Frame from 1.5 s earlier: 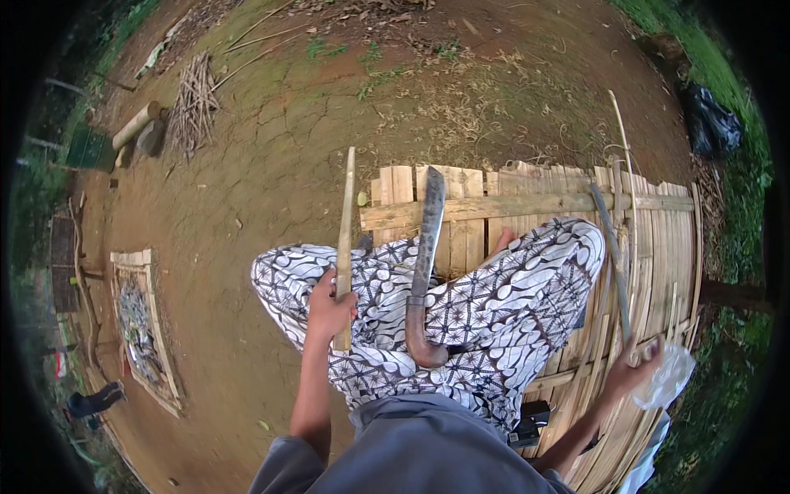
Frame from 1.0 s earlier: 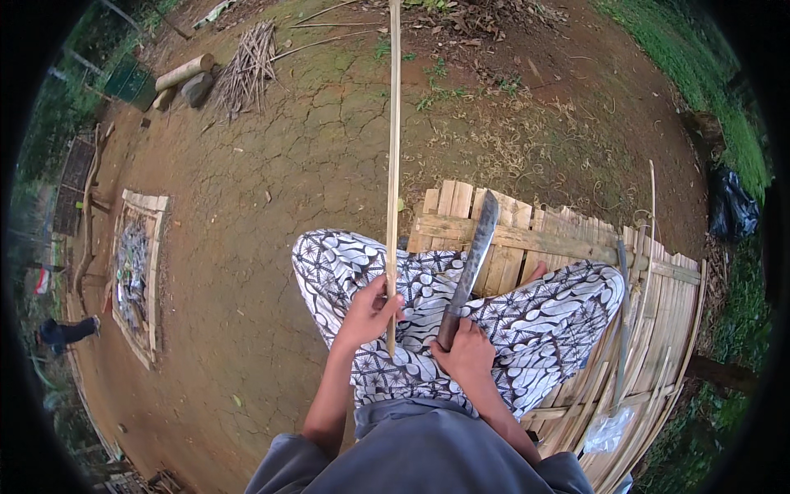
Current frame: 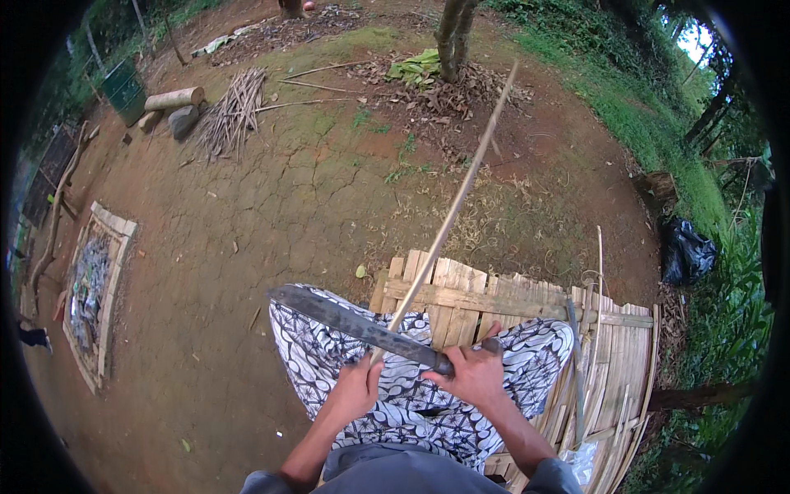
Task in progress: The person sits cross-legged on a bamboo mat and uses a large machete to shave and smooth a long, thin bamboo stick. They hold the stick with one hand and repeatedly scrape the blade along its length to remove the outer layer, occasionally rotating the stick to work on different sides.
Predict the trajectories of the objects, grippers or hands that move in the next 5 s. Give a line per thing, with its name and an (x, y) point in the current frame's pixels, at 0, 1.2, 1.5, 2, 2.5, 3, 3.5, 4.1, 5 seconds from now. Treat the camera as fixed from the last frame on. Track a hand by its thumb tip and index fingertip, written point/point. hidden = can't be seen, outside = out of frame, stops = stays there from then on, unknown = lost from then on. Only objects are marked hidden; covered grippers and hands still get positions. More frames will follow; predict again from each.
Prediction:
long thin bamboo stick: (453, 219) (469, 257) (464, 248) (502, 195) (507, 189) (509, 208) (457, 205) (434, 231) (468, 225)
machete with wooden handle: (389, 340) (511, 248) (531, 242) (611, 230) (517, 170) (535, 164) (388, 315) (393, 331) (434, 282)
left hand: (382, 363)/(380, 361) (358, 392)/(352, 391) (345, 408)/(341, 407) (367, 379)/(363, 388) (378, 395)/(373, 391) (385, 397)/(395, 398) (385, 359)/(396, 386) (365, 369)/(373, 389) (365, 367)/(369, 381)
right hand: (426, 375)/(455, 357) (536, 287)/(551, 293) (555, 285)/(567, 283) (608, 277)/(594, 292) (505, 279)/(521, 256) (478, 274)/(492, 262) (448, 351)/(477, 327) (457, 345)/(480, 327) (487, 316)/(513, 302)

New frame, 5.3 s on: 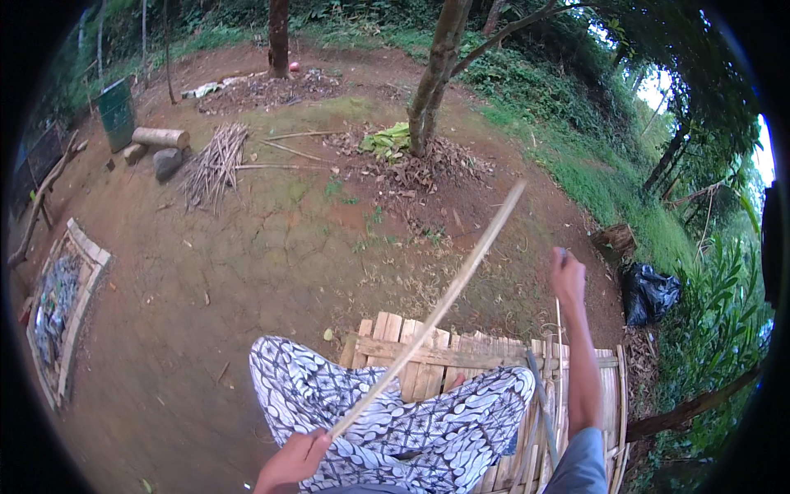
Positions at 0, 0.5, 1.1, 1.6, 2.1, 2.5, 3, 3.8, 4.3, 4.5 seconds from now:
long thin bamboo stick: (434, 319) (425, 285) (405, 287) (407, 299) (416, 321) (379, 310) (416, 333) (202, 144) (237, 200) (297, 252)
machete with wooden handle: (555, 241) (503, 314) (360, 384) (376, 390) (382, 372) (412, 314) (479, 254) (429, 292) (431, 279) (438, 281)
left hand: (328, 437)/(323, 446) (364, 407)/(360, 404) (360, 400)/(364, 404) (355, 412)/(354, 407) (358, 412)/(358, 408) (333, 416)/(334, 414) (349, 430)/(349, 427) (210, 318)/(222, 319) (273, 185)/(294, 185) (287, 238)/(302, 233)
right hand: (547, 256)/(552, 273) (497, 337)/(500, 341) (413, 405)/(439, 387) (437, 390)/(458, 379) (430, 394)/(446, 386) (447, 363)/(464, 360) (494, 299)/(503, 305) (436, 330)/(434, 338) stops

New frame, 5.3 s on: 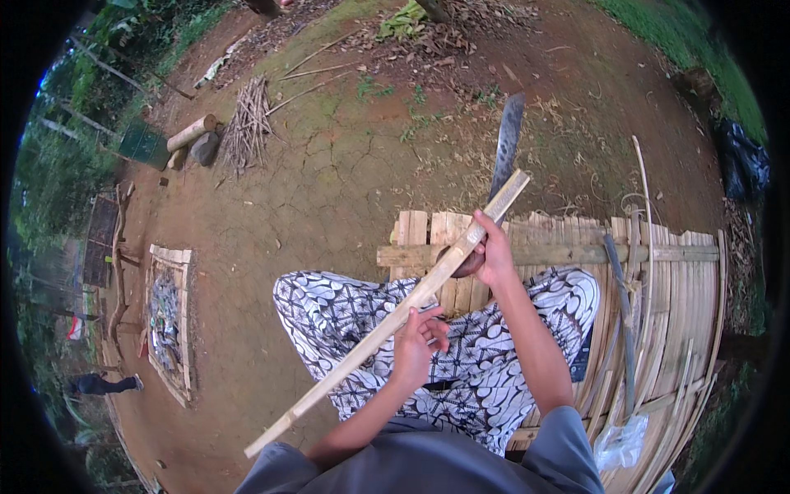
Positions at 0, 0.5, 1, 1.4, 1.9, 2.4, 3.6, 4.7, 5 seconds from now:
long thin bamboo stick: (397, 319) (393, 320) (339, 295) (355, 280) (329, 278) (345, 286) (358, 252) (322, 258) (333, 294)
machete with wooden handle: (500, 179) (507, 174) (426, 170) (342, 296) (350, 257) (352, 310) (340, 299) (334, 294) (410, 145)
left hand: (416, 317)/(434, 315) (367, 335)/(365, 348) (330, 296)/(341, 321) (346, 286)/(358, 311) (318, 303)/(332, 327) (321, 327)/(333, 349) (352, 331)/(356, 341) (319, 327)/(333, 346) (320, 349)/(334, 375)
right hand: (477, 214)/(476, 222) (489, 204)/(484, 221) (449, 240)/(445, 249) (404, 312)/(414, 291) (407, 283)/(428, 274) (414, 271)/(437, 263) (405, 277)/(423, 263) (400, 288)/(421, 269) (433, 214)/(449, 217)

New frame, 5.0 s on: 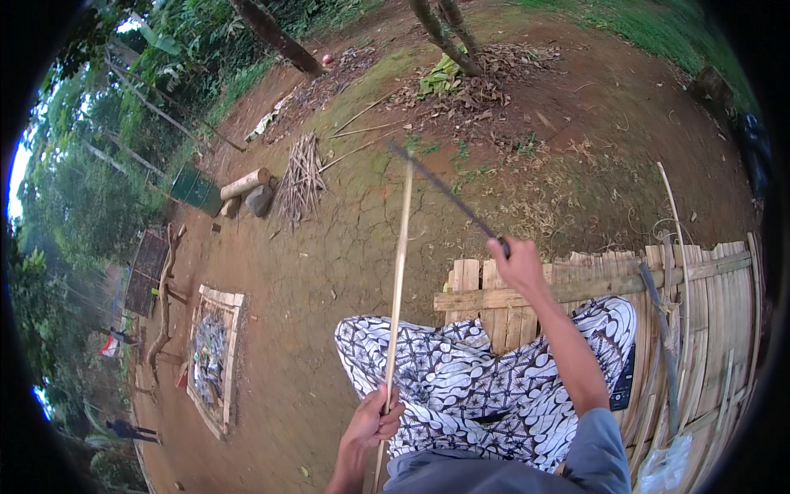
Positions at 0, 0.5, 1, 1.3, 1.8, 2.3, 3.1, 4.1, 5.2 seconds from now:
long thin bamboo stick: (394, 333) (381, 319) (387, 320) (392, 315) (421, 314) (385, 304) (448, 332) (403, 324) (384, 336)
machete with wooden handle: (457, 201) (430, 251) (426, 272) (416, 290) (499, 234) (461, 216) (490, 188) (398, 342) (456, 225)
left hand: (380, 381)/(391, 406) (374, 378)/(377, 397) (382, 373)/(382, 390) (387, 369)/(388, 387) (391, 390)/(392, 409) (382, 360)/(394, 383) (433, 376)/(434, 391) (390, 372)/(397, 392) (371, 364)/(400, 381)
right hand: (480, 261)/(494, 263) (469, 284)/(485, 282) (462, 293)/(479, 287) (464, 310)/(482, 301) (504, 247)/(514, 255) (488, 268)/(494, 279) (489, 264)/(496, 270) (444, 341)/(456, 326) (484, 270)/(488, 285)

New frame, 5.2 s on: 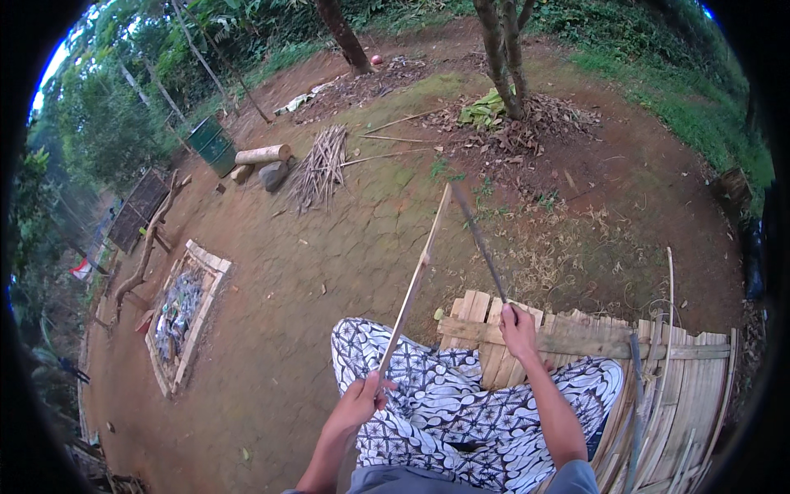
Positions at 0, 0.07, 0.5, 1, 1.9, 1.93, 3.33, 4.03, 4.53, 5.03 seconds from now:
long thin bamboo stick: (393, 343) (396, 344) (416, 321) (402, 330) (407, 346) (410, 348) (438, 375) (452, 382) stops
machete with wooden handle: (486, 257) (488, 296) (410, 332) (433, 293) (523, 246) (521, 250) (534, 248) (525, 248) (542, 247) (544, 243)
left hand: (373, 368)/(395, 391) (379, 361)/(400, 385) (400, 351)/(399, 369) (395, 355)/(393, 372) (383, 389)/(375, 398) (381, 391)/(372, 401) (407, 410)/(393, 414) (447, 396)/(445, 406) stops
right hand: (501, 305)/(499, 320) (486, 317)/(490, 326) (457, 353)/(469, 343) (467, 335)/(481, 331) (516, 285)/(521, 298) (528, 273)/(530, 290) (510, 297)/(513, 309) (499, 305)/(501, 315) (511, 296)/(512, 300) (517, 296)/(518, 302)

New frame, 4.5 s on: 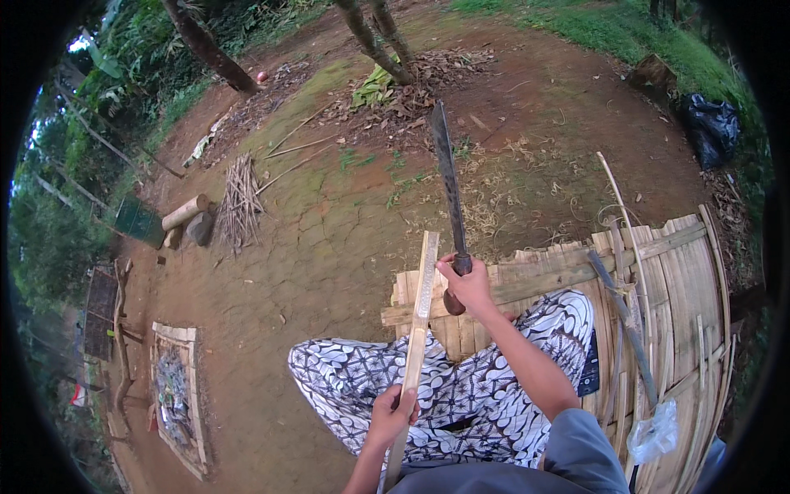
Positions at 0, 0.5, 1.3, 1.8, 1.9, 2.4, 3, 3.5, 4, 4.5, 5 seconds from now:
long thin bamboo stick: (412, 370) (417, 372) (420, 373) (404, 374) (395, 375) (367, 378) (349, 393) (346, 400) (338, 388) (337, 402) (340, 402)
machete with wooden handle: (453, 204) (454, 199) (478, 198) (459, 199) (460, 199) (359, 324) (356, 350) (369, 306) (395, 254) (416, 222) (416, 275)
left hand: (413, 390)/(417, 398) (417, 392)/(420, 401) (420, 396)/(421, 404) (406, 392)/(409, 403) (399, 391)/(405, 397) (370, 380)/(381, 379) (352, 396)/(356, 398) (350, 404)/(352, 415) (341, 392)/(343, 398) (337, 391)/(344, 400) (350, 388)/(347, 400)
right hand: (439, 265)/(442, 268) (446, 262)/(450, 268) (454, 252)/(459, 256) (448, 256)/(454, 265) (450, 254)/(459, 266) (401, 331)/(420, 318) (402, 341)/(418, 326) (412, 313)/(431, 304) (429, 276)/(448, 279) (444, 264)/(455, 263) (424, 297)/(433, 292)

